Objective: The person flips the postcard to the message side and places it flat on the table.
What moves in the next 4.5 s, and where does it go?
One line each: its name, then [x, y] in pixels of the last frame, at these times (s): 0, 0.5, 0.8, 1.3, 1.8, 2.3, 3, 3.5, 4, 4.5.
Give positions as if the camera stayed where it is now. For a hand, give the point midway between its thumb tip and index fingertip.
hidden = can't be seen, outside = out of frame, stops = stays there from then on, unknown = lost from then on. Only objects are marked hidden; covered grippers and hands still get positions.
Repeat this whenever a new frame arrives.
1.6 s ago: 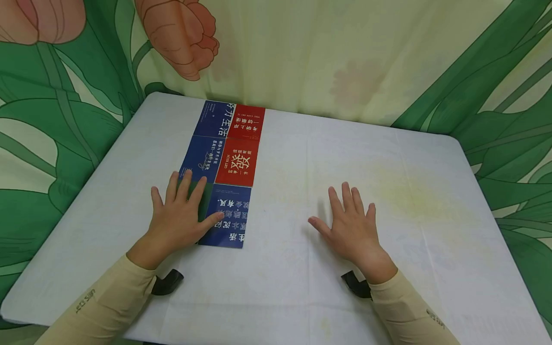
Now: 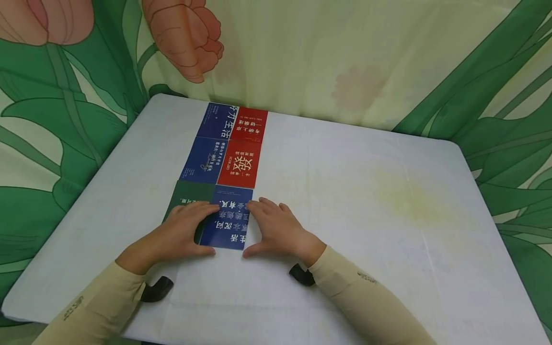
blue postcard with white back: [228, 217] [228, 217] [228, 217] [229, 217] [229, 216] [230, 216] [230, 203] [231, 202] [231, 208] [231, 216]
left hand: [220, 231] [220, 230] [220, 230] [220, 233] [216, 228] [214, 224] [205, 200] [211, 199] [214, 206] [216, 211]
right hand: [246, 230] [240, 233] [241, 232] [244, 228] [246, 224] [250, 221] [257, 203] [255, 203] [252, 207] [252, 214]

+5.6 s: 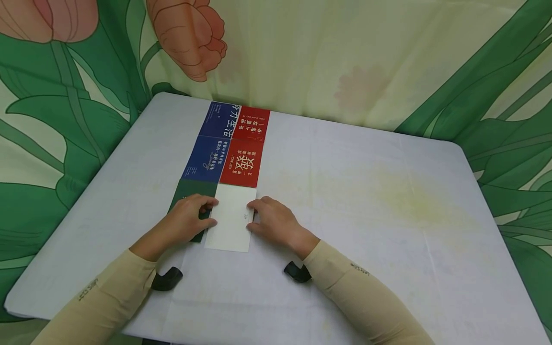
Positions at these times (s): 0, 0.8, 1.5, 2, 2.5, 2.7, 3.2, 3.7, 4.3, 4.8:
left hand: [219, 213] [219, 213] [219, 211] [219, 211] [219, 211] [220, 211] [217, 201] [229, 171] [236, 171] [235, 166]

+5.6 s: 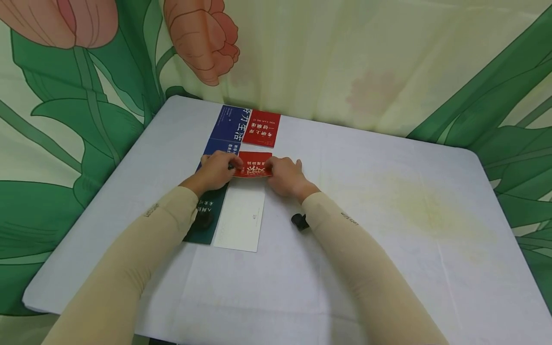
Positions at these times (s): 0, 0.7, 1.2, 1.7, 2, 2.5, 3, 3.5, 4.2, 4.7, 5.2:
red postcard with one large character: [254, 165] [255, 162] [256, 150] [257, 149] [257, 156] [256, 160] [254, 162] [253, 165] stops
left hand: [242, 170] [241, 166] [240, 159] [239, 151] [240, 151] [242, 154] [242, 157] [243, 162] stops
right hand: [270, 171] [272, 168] [276, 158] [279, 152] [276, 153] [274, 156] [272, 160] [269, 163] stops

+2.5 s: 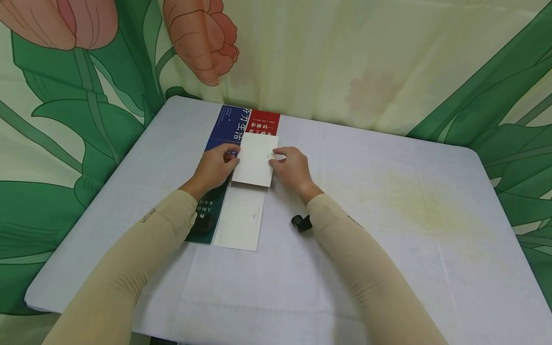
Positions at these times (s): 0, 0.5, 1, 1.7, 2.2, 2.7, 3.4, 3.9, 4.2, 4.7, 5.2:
left hand: [241, 154] [241, 157] [242, 162] [242, 164] [244, 164] [244, 165] [244, 165] [244, 165] [244, 165] [245, 147] [251, 133]
right hand: [274, 156] [272, 159] [268, 163] [266, 167] [266, 167] [267, 166] [266, 167] [266, 167] [266, 167] [277, 149] [278, 136]

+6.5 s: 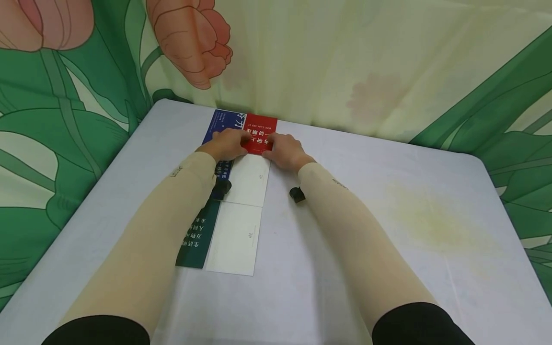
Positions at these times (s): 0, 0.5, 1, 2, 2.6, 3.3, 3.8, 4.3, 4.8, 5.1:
red postcard with two text lines: [259, 135] [259, 132] [260, 133] [261, 131] [260, 123] [261, 123] [260, 122] [261, 125] [260, 130] [259, 132]
left hand: [252, 144] [252, 141] [248, 137] [247, 125] [243, 120] [248, 121] [250, 124] [251, 126] [252, 131] [252, 133]
right hand: [267, 148] [268, 146] [273, 140] [280, 131] [286, 120] [279, 121] [277, 125] [275, 132] [273, 134] [272, 136]

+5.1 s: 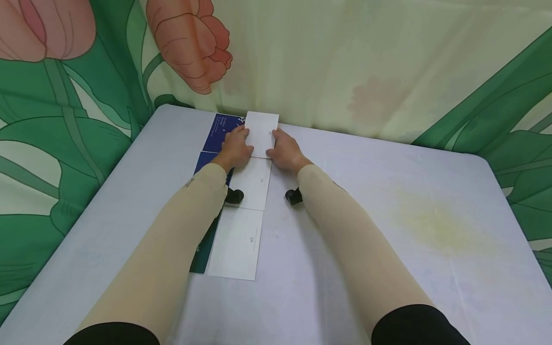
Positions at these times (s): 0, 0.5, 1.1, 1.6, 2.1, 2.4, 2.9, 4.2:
left hand: [253, 137] [254, 140] [254, 143] [254, 142] [246, 142] [246, 142] [250, 137] [210, 193]

